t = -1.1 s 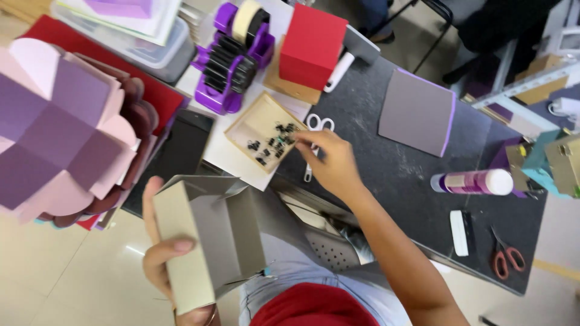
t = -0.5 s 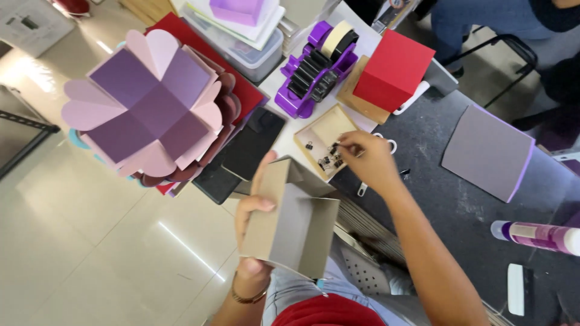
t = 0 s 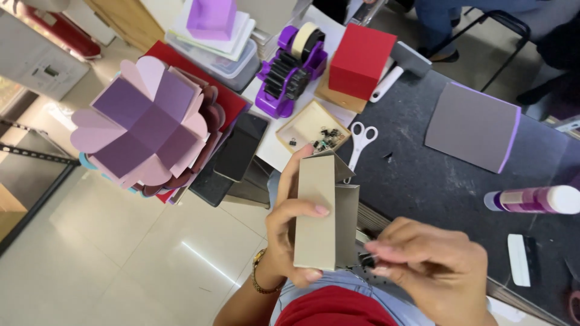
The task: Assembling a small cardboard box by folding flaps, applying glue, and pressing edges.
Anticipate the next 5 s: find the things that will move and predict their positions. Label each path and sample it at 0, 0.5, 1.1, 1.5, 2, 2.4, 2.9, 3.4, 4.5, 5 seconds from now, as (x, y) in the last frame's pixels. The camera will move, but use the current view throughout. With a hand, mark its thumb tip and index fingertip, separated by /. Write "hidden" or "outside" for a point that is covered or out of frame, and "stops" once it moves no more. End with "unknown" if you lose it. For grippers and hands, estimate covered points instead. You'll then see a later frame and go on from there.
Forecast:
small grey-beige cardboard box: (322, 213) (379, 230) (386, 228) (399, 231) (398, 233) (401, 224) (404, 222) (406, 228) (440, 257) (469, 284)
black binder clip: (367, 260) (408, 285) (415, 290) (431, 289) (429, 293) (418, 282) (422, 254) (424, 253) outside hidden
left hand: (317, 269)/(327, 215) (389, 298)/(391, 237) (398, 294)/(399, 235) (401, 297)/(405, 228) (400, 299)/(403, 243) (404, 286)/(401, 229) (408, 251)/(411, 239) (410, 249)/(415, 243) (435, 301)/(426, 192) outside/(475, 247)
right hand: (371, 273)/(378, 250) (412, 299)/(418, 284) (408, 301)/(416, 276) (419, 302)/(426, 271) (423, 303)/(425, 276) (410, 289)/(420, 260) (414, 263)/(418, 268) (407, 261)/(438, 286) outside/(491, 291) (501, 281)/(487, 268)

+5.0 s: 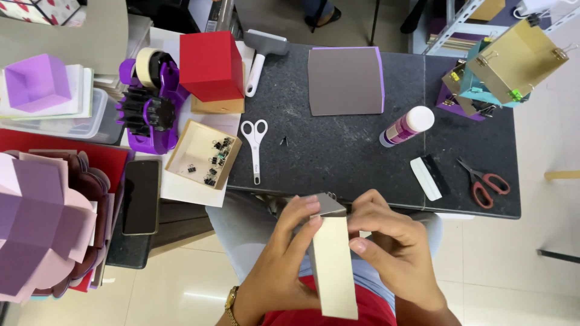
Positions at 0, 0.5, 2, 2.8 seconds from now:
small grey-beige cardboard box: (332, 254) (316, 216) (343, 230) (323, 199)
purple glue bottle with white end: (406, 127) (406, 127) (406, 125) (442, 138)
left hand: (349, 295)/(322, 219) (314, 228)/(315, 208) (343, 258)/(337, 250) (336, 228)/(335, 200)
right hand: (349, 240)/(340, 232) (333, 245)/(345, 253) (385, 136)/(407, 112) (415, 140)/(436, 127)

